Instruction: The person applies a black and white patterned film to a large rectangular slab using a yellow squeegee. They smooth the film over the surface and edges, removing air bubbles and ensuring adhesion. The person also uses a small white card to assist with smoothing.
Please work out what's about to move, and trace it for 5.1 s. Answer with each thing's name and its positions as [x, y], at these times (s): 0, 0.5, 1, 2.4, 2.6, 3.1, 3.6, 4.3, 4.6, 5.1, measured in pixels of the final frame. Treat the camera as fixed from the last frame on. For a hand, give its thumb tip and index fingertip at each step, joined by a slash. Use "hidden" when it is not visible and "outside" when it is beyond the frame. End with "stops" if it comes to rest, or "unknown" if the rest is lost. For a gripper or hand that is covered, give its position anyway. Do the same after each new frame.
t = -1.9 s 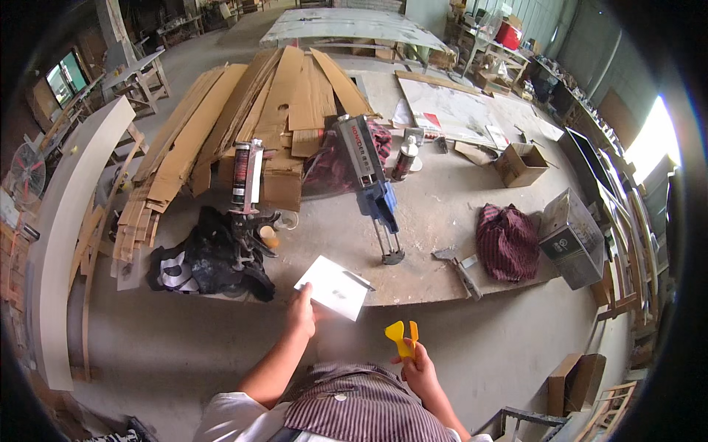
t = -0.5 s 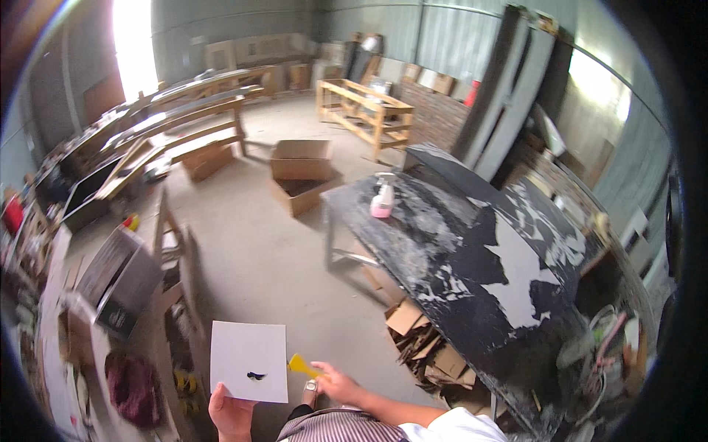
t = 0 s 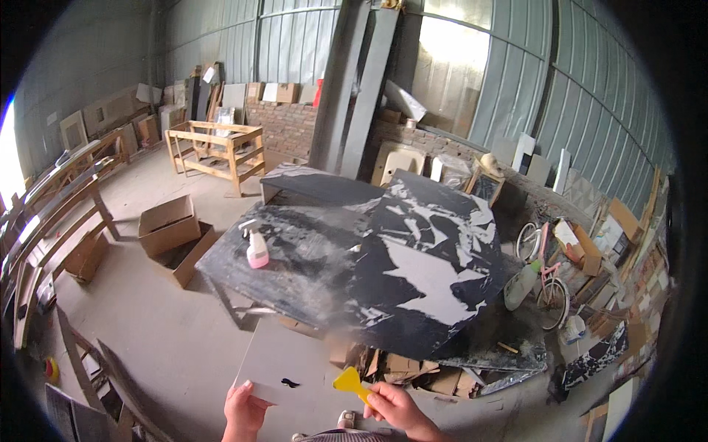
white square tile with black paste: [281, 366] [285, 336] [280, 281] [291, 271] [292, 272] [285, 290] [281, 288] [281, 292] [280, 287] [276, 285]
yellow plastic squeegee: [351, 383] [424, 323] [383, 286] [491, 314] [413, 236] [409, 172] [411, 169] [396, 242] [408, 261] [466, 276]
left hand: [244, 386]/[258, 374] [253, 352]/[268, 348] [246, 285]/[262, 282] [260, 270]/[276, 271] [261, 270]/[277, 272] [254, 293]/[264, 293] [249, 290]/[262, 291] [252, 294]/[266, 293] [249, 288]/[262, 289] [244, 285]/[258, 285]
right hand: [369, 397]/[361, 398] [431, 322]/[429, 320] [394, 289]/[401, 289] [472, 292]/[476, 308] [397, 246]/[419, 236] [403, 183]/[419, 184] [403, 179]/[421, 182] [386, 249]/[400, 237] [393, 270]/[412, 251] [452, 285]/[470, 275]

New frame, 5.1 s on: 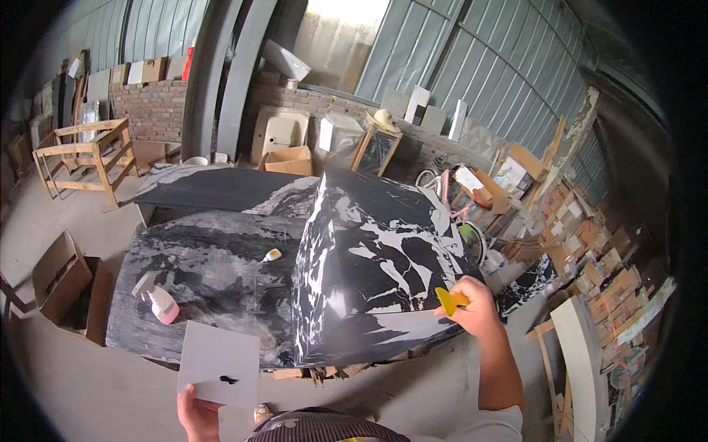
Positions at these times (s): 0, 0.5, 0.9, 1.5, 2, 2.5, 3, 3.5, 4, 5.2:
white square tile with black paste: [219, 365] [219, 372] [215, 378] [215, 374] [153, 347] outside outside outside outside outside
yellow plastic squeegee: [449, 299] [491, 287] [410, 346] [301, 374] [458, 341] [479, 273] [439, 198] [432, 193] [474, 270] [488, 305]
left hand: [188, 386]/[198, 372] [188, 398]/[199, 384] [190, 409]/[197, 391] [192, 409]/[198, 391] [136, 388]/[136, 368] outside outside outside outside outside
right hand: [436, 312]/[454, 298] [481, 289]/[491, 289] [412, 331]/[413, 323] [318, 351]/[309, 325] [450, 326]/[462, 300] [464, 275]/[453, 270] [432, 201]/[423, 198] [426, 196]/[419, 192] [465, 268]/[456, 265] [466, 303]/[469, 295]

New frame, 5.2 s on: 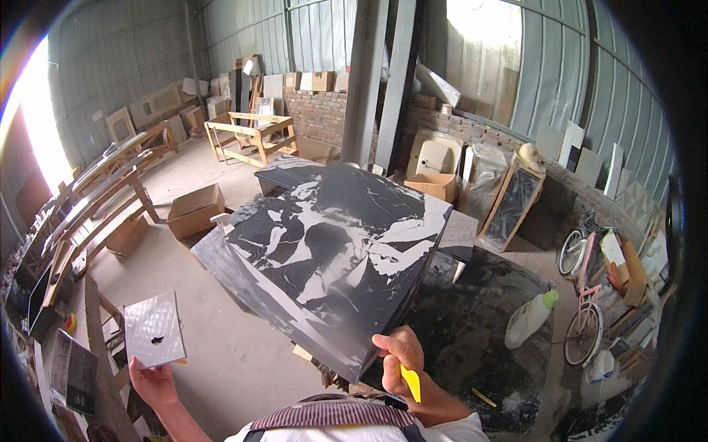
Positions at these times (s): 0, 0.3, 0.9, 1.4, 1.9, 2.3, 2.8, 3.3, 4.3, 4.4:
white square tile with black paste: [154, 330] [155, 328] [160, 320] [153, 323] [166, 305] [186, 284] [191, 285] [186, 294] [228, 260] [231, 257]
yellow plastic squeegee: [412, 382] [401, 397] [393, 373] [441, 380] [527, 355] [533, 336] [434, 389] [310, 337] [428, 320] [411, 313]
thin orange stick tool: [181, 362] [180, 359] [181, 350] [175, 352] [188, 335] [203, 316] [207, 317] [202, 324] hidden hidden
black and white marble-patterned box: [334, 260] [334, 260] [330, 251] [343, 263] [402, 275] [410, 276] [376, 272] [353, 264] [358, 269] [352, 264]
left hand: [130, 357]/[135, 346] [132, 354]/[136, 341] [137, 343]/[142, 332] [132, 346]/[135, 336] [142, 325]/[147, 315] [162, 304]/[168, 292] [165, 303]/[173, 291] [163, 312]/[172, 301] [201, 269]/[213, 263] [205, 266]/[217, 261]
right hand: [383, 353]/[375, 338] [367, 367]/[358, 359] [352, 359]/[380, 339] [393, 367]/[429, 342] [500, 343]/[510, 333] [509, 323]/[513, 316] [407, 348]/[417, 349] [316, 324]/[319, 316] [395, 307]/[406, 315] [382, 297]/[395, 305]

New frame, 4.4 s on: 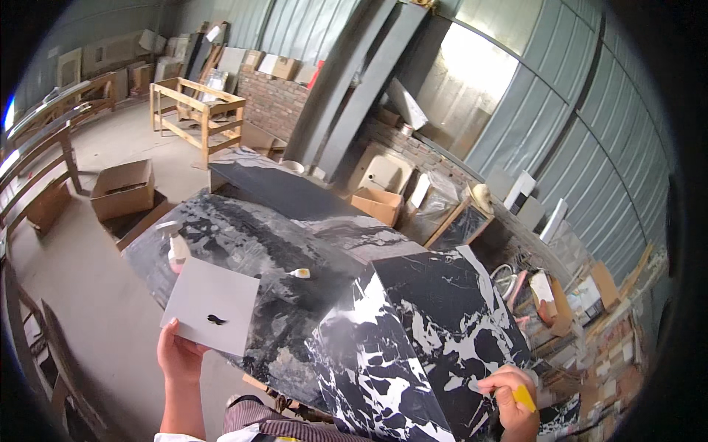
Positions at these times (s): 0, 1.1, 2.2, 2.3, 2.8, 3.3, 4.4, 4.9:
white square tile with black paste: [211, 306] [291, 272] [279, 265] [279, 265] [270, 266] [269, 262] [267, 260] [249, 264]
yellow plastic squeegee: [524, 398] [507, 295] [454, 239] [445, 236] [419, 228] [423, 227] [357, 290] [296, 405]
black and white marble-patterned box: [418, 343] [421, 351] [408, 339] [403, 338] [395, 337] stops
left hand: [174, 321]/[190, 310] [261, 256]/[279, 266] [248, 251]/[265, 257] [247, 250]/[263, 256] [238, 253]/[255, 257] [238, 250]/[254, 256] [234, 248]/[251, 253] [212, 253]/[231, 253]
right hand: [501, 391]/[488, 388] [496, 291]/[499, 299] [446, 247]/[457, 253] [439, 243]/[449, 249] [412, 233]/[426, 232] [409, 229]/[414, 235] [346, 302]/[371, 260] [317, 387]/[339, 349]

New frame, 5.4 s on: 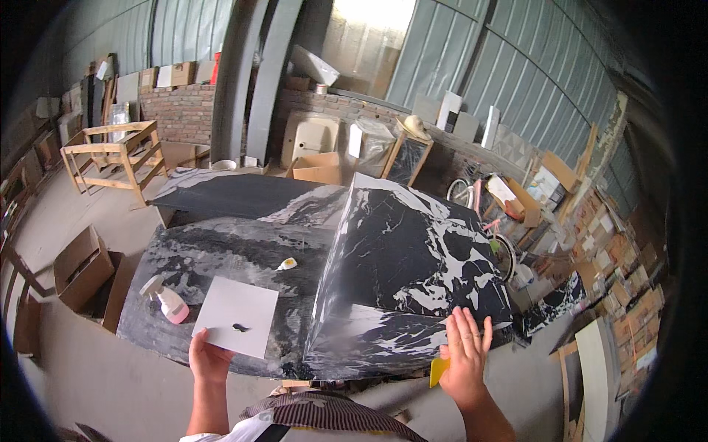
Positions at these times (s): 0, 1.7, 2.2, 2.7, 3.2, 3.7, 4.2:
white square tile with black paste: [236, 317] [203, 386] [192, 388] [177, 367] [178, 366] [180, 362] [184, 355]
yellow plastic squeegee: [438, 370] [615, 401] [442, 394] [356, 363] [318, 345] [318, 345] [317, 339]
thin orange stick tool: hidden [230, 404] [219, 407] [198, 389] [201, 390] [205, 389] [206, 386]
left hand: [202, 330]/[213, 318] [196, 406]/[199, 395] [183, 407]/[187, 397] [166, 385]/[171, 377] [171, 384]/[177, 377] [177, 381]/[184, 374] [188, 372]/[198, 374]
right hand: [445, 351]/[451, 319] [590, 421]/[579, 420] unknown

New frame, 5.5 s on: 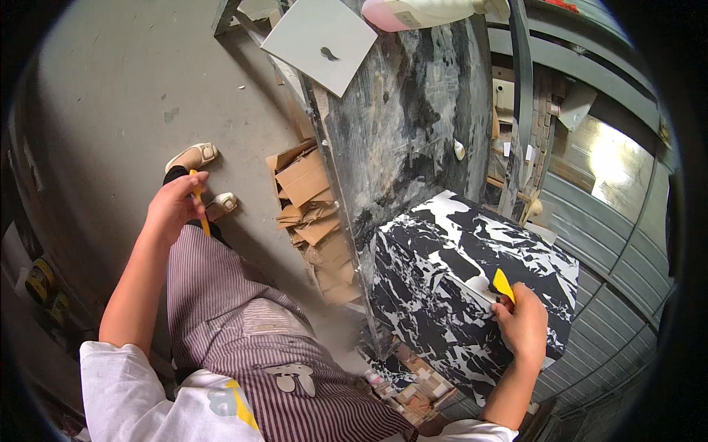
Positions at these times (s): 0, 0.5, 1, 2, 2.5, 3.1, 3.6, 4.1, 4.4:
yellow plastic squeegee: [502, 285] [487, 278] [419, 231] [501, 276] [568, 327] [519, 392] [482, 384] [540, 342] [491, 374]
thin orange stick tool: [200, 204] [222, 258] [242, 300] [247, 296] [239, 267] [250, 214] [384, 225] [421, 233] [445, 232]
left hand: [194, 177]/[207, 176] [227, 245]/[234, 237] [244, 285]/[248, 279] [249, 281]/[252, 276] [240, 272]/[239, 258] [262, 222]/[252, 231] [410, 220]/[406, 225] [449, 223]/[443, 233] [468, 224]/[459, 234]
right hand: [497, 309]/[512, 303] [483, 299]/[496, 295] [415, 252]/[432, 249] [487, 297]/[504, 288] [548, 341]/[570, 332] [518, 383]/[515, 386] [486, 378]/[505, 377] [540, 335]/[567, 321] [495, 361]/[522, 366]

